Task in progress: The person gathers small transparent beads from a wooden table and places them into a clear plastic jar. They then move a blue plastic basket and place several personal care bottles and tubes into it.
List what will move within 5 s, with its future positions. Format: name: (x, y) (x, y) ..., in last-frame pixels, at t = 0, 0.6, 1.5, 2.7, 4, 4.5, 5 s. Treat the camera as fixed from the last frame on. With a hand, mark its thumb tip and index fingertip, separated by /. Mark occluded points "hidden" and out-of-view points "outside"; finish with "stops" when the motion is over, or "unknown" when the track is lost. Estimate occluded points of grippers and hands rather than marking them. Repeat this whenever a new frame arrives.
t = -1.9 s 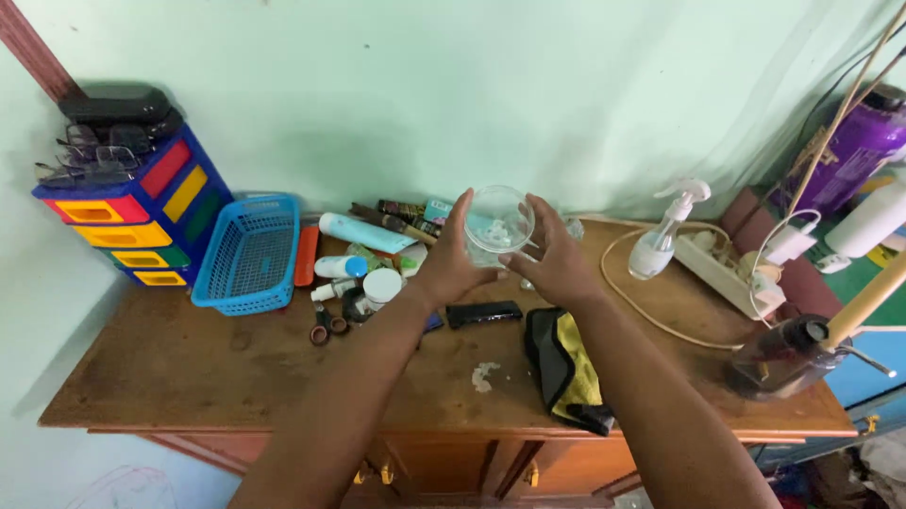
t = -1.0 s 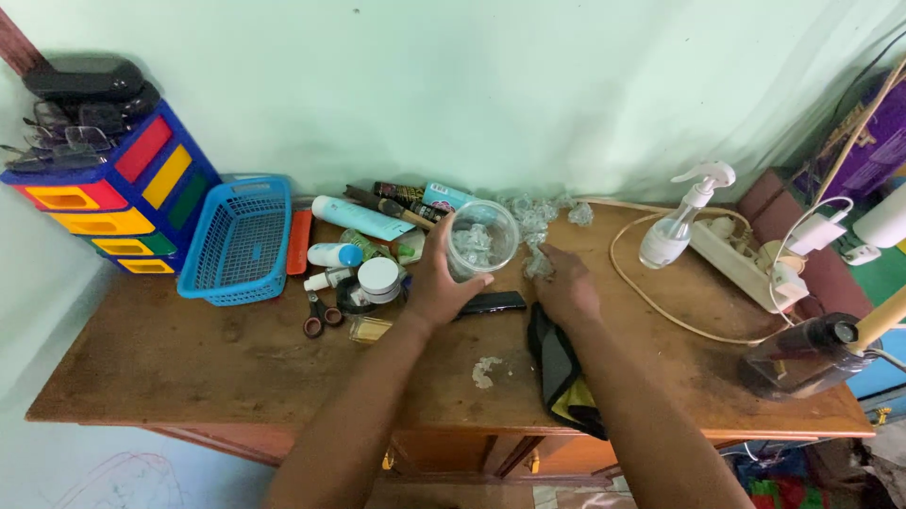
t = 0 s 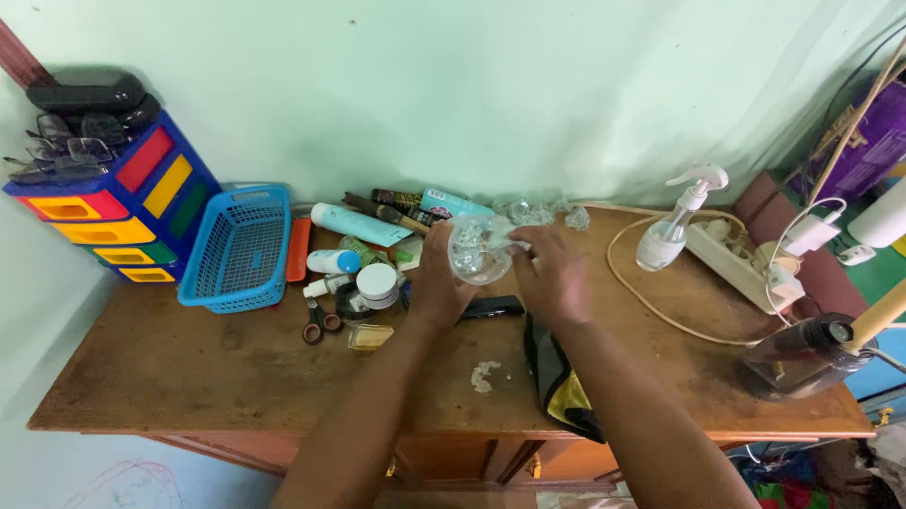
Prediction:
clear plastic jar: (478, 252) (460, 247) (463, 247) (456, 245) (462, 246) (470, 245) (480, 248)
small transparent bead: hidden hidden hidden hidden (528, 250) (537, 242) (510, 223)
left hand: (482, 274)/(450, 223) (480, 261)/(423, 223) (479, 263)/(421, 226) (487, 269)/(429, 237) (485, 273)/(426, 231) (489, 271)/(432, 231) (492, 271)/(446, 232)
right hand: (508, 247)/(509, 238) (480, 226)/(475, 218) (505, 254)/(504, 242) (464, 233)/(462, 219) (520, 265)/(539, 242) (540, 245)/(543, 235) (517, 231)/(517, 219)

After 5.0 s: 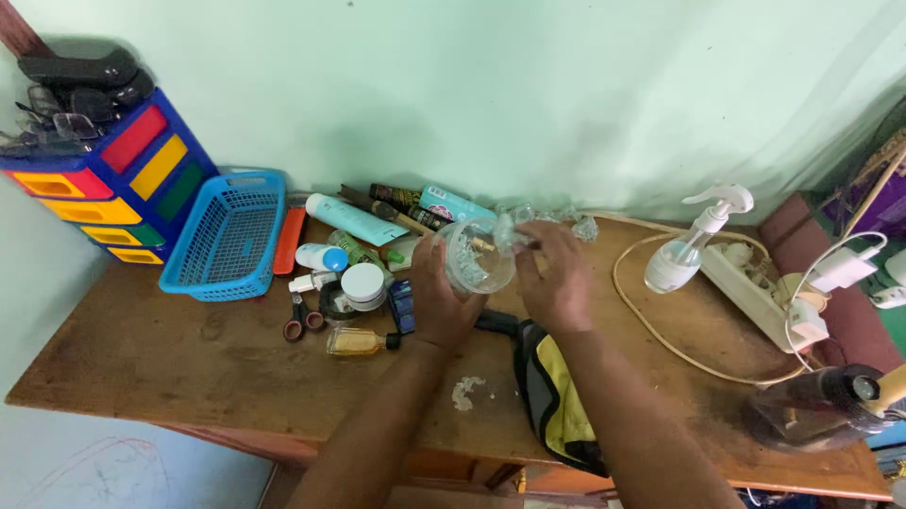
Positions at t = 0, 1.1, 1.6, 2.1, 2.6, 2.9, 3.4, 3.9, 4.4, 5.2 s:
clear plastic jar: (477, 257) (459, 248) (472, 234) (480, 241) (468, 240) (468, 240) (475, 231) (465, 237) (477, 241) (493, 254)
small transparent bead: hidden hidden hidden (533, 236) (492, 232) (486, 229) hidden hidden hidden hidden
small transparent bead: hidden hidden hidden hidden hidden hidden hidden (525, 243) (531, 237) (532, 209)
left hand: (489, 283)/(441, 239) (488, 276)/(418, 230) (500, 263)/(434, 214) (501, 271)/(441, 216) (494, 267)/(435, 216) (493, 269)/(437, 219) (486, 270)/(441, 225) (491, 264)/(431, 221) (502, 276)/(441, 221) (511, 286)/(459, 223)
right hand: (517, 244)/(517, 231) (527, 246)/(529, 230) (516, 250)/(518, 246) (536, 238)/(543, 228) (479, 228)/(477, 219) (481, 231)/(475, 213) (452, 255)/(460, 266) (569, 194)/(563, 191) (519, 247)/(542, 234) (544, 220)/(551, 196)

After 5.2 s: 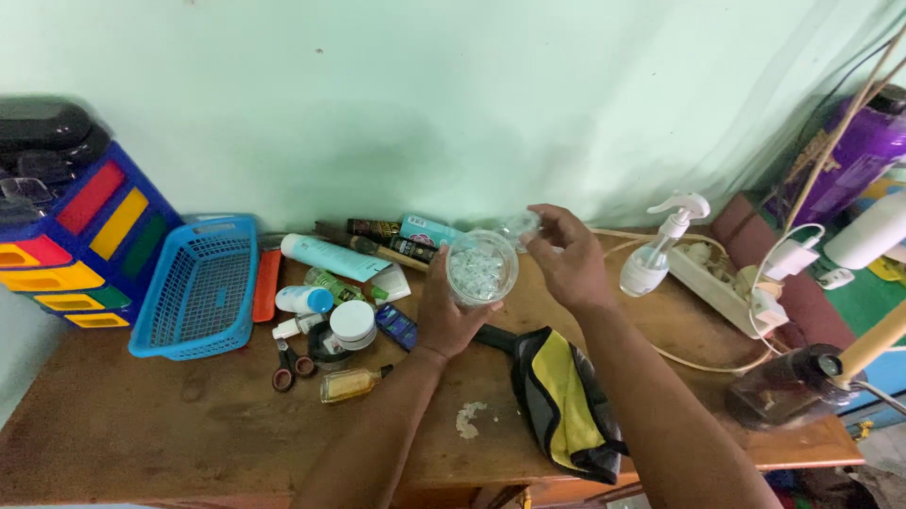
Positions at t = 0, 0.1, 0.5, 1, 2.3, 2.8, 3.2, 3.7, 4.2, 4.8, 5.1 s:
clear plastic jar: (480, 270) (480, 272) (488, 275) (499, 258) (460, 262) (462, 263) (465, 261) (456, 258) (458, 256) (450, 254) (451, 253)
small transparent bead: (556, 237) (556, 237) (556, 237) (556, 237) (556, 237) (562, 242) (535, 212) hidden hidden hidden hidden
left hand: (501, 299)/(443, 243) (500, 299)/(444, 244) (508, 311)/(454, 244) (513, 277)/(475, 224) (472, 294)/(423, 253) (479, 295)/(427, 255) (480, 290)/(427, 249) (474, 288)/(425, 251) (476, 282)/(419, 246) stops
right hand: (528, 234)/(532, 210) (509, 247)/(517, 216) (499, 252)/(497, 217) (497, 315)/(532, 238) (558, 250)/(564, 233) (558, 247)/(556, 241) (547, 224)/(540, 205) (469, 264)/(461, 248) (520, 217)/(513, 218) (505, 254)/(510, 225) (492, 250)/(500, 234)

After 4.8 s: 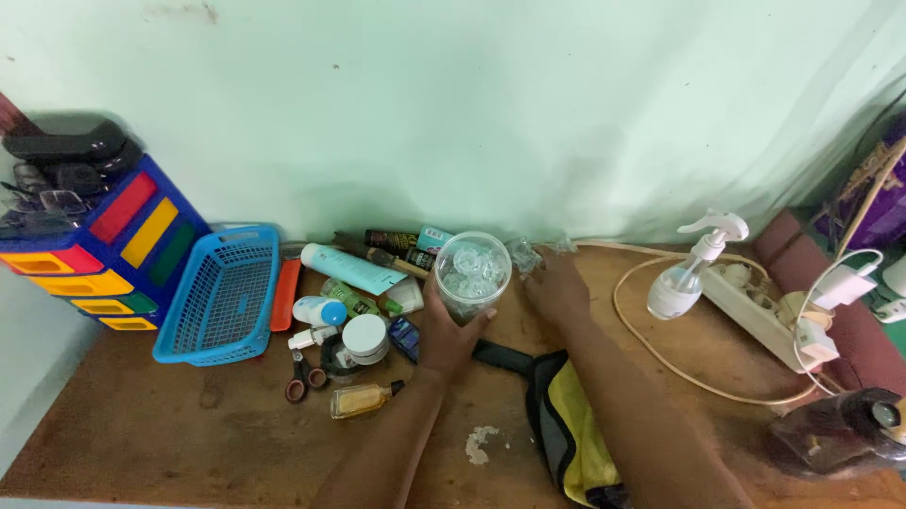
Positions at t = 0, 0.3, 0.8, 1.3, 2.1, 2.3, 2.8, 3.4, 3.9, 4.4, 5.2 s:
small transparent bead: (525, 257) (522, 257) (542, 257) (501, 270) hidden hidden hidden hidden hidden hidden hidden
small transparent bead: hidden hidden hidden hidden hidden hidden hidden (567, 246) (544, 218) (496, 270) hidden
right hand: (530, 277)/(536, 246) (517, 271)/(526, 254) (546, 269)/(552, 250) (486, 282)/(486, 248) (477, 249)/(464, 238) (530, 230)/(526, 221) (534, 257)/(527, 245) (572, 259)/(574, 247) (546, 224)/(557, 205) (498, 270)/(484, 267) (564, 256)/(559, 248)

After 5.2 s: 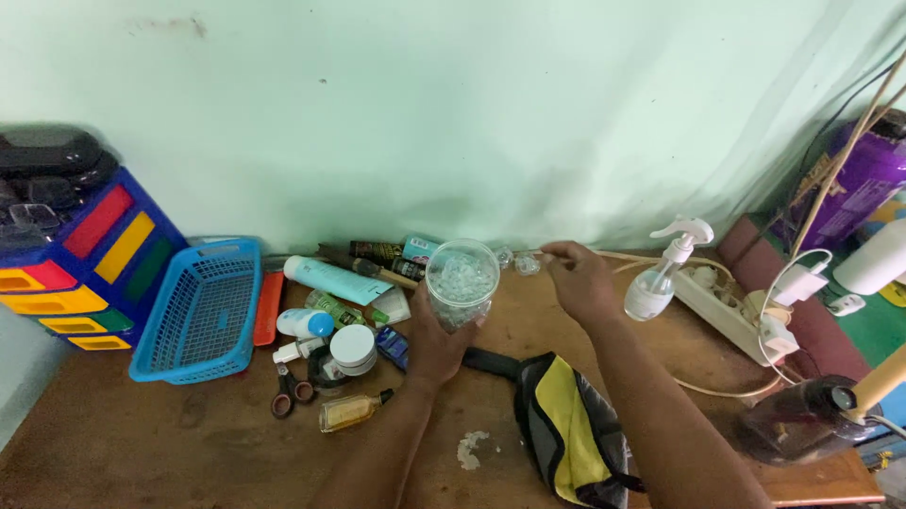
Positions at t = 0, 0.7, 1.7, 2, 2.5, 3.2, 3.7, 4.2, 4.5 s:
clear plastic jar: (462, 283) (464, 279) (469, 283) (469, 288) (468, 286) (537, 285) (576, 291) (576, 298) (576, 298)
small transparent bead: (528, 263) (527, 257) (488, 253) (492, 270) hidden hidden hidden hidden hidden
left hand: (484, 314)/(427, 275) (485, 313)/(427, 273) (488, 320)/(433, 278) (489, 322)/(435, 277) (488, 320)/(431, 276) (569, 331)/(513, 262) (598, 338)/(549, 271) (505, 256)/(486, 228) (462, 246)/(460, 221)
right hand: (548, 256)/(542, 249) (531, 266)/(531, 256) (492, 263)/(494, 244) (490, 276)/(488, 260) (506, 286)/(506, 256) (555, 314)/(583, 257) (601, 314)/(634, 267) (564, 261)/(590, 226) (491, 250)/(501, 230)

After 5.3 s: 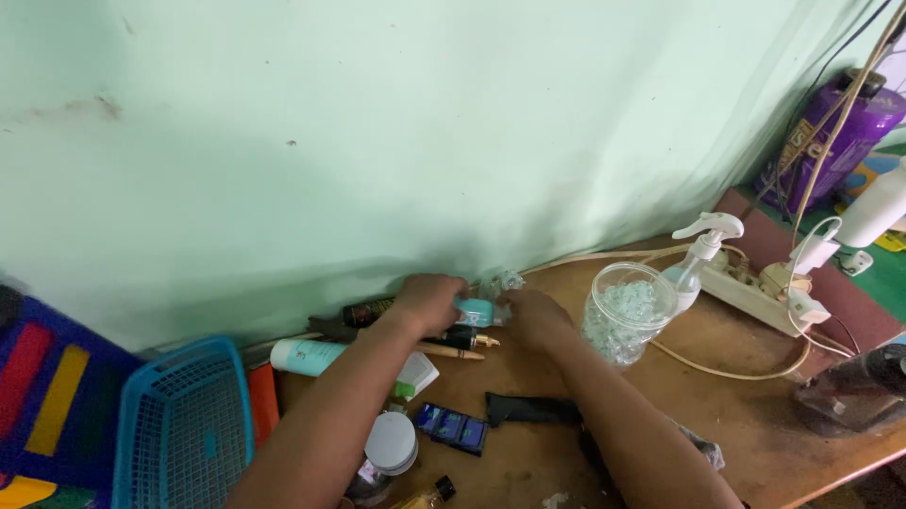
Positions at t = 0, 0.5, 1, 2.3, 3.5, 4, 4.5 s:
bunch of transparent beads: (498, 286) (489, 289) (485, 271) (609, 269) hidden hidden hidden
left hand: (459, 316)/(465, 298) (477, 293)/(485, 276) (475, 264)/(484, 262) (603, 266)/(604, 271) (503, 255)/(503, 235) (453, 276)/(459, 266) (443, 282)/(449, 286)
right hand: (508, 324)/(499, 304) (510, 291)/(503, 281) (496, 271)/(492, 263) (630, 273)/(624, 272) (534, 256)/(536, 238) (490, 277)/(490, 263) (467, 285)/(465, 279)

